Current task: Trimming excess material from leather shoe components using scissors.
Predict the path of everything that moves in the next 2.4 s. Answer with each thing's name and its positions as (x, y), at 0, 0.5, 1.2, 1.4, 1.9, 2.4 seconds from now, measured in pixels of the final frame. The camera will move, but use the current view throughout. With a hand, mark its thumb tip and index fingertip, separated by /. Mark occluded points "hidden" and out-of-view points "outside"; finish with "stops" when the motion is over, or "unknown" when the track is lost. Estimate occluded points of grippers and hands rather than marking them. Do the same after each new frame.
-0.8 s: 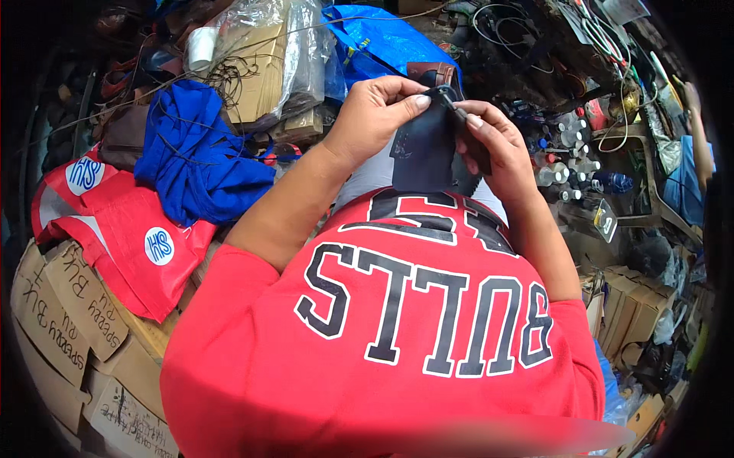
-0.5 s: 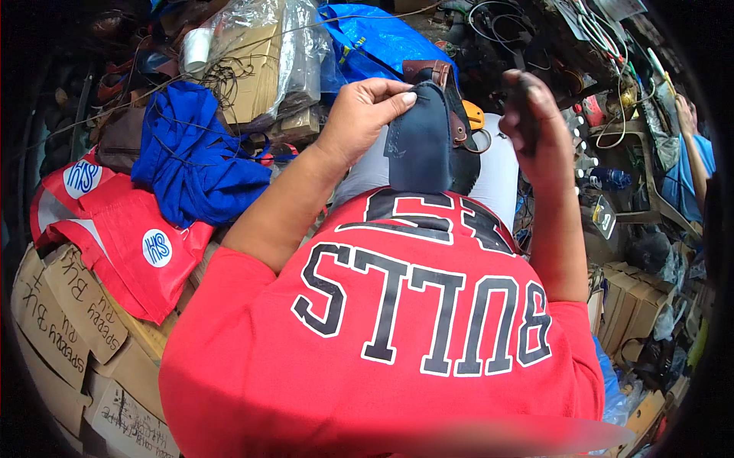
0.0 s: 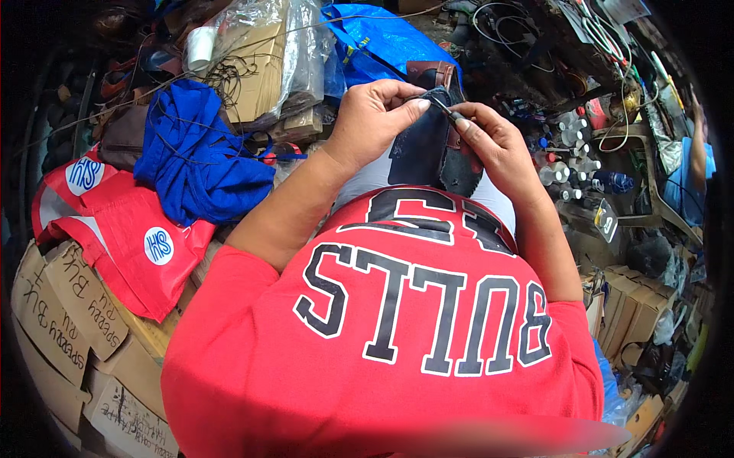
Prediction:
black leather shoe piece: (420, 140) (427, 146) (432, 128) (437, 133) (424, 125) (440, 129)
dark-handled stitching awl: (460, 121) (471, 138) (473, 101) (473, 99) (476, 98) (493, 101)
left hand: (422, 106)/(425, 96) (425, 112)/(431, 109) (430, 124)/(442, 83) (433, 120)/(440, 102) (416, 76)/(420, 77) (333, 52)/(326, 60)
right hand: (461, 121)/(450, 115) (479, 112)/(458, 107) (453, 106)/(455, 90) (455, 103)/(456, 88) (455, 101)/(459, 86) (477, 103)/(480, 88)

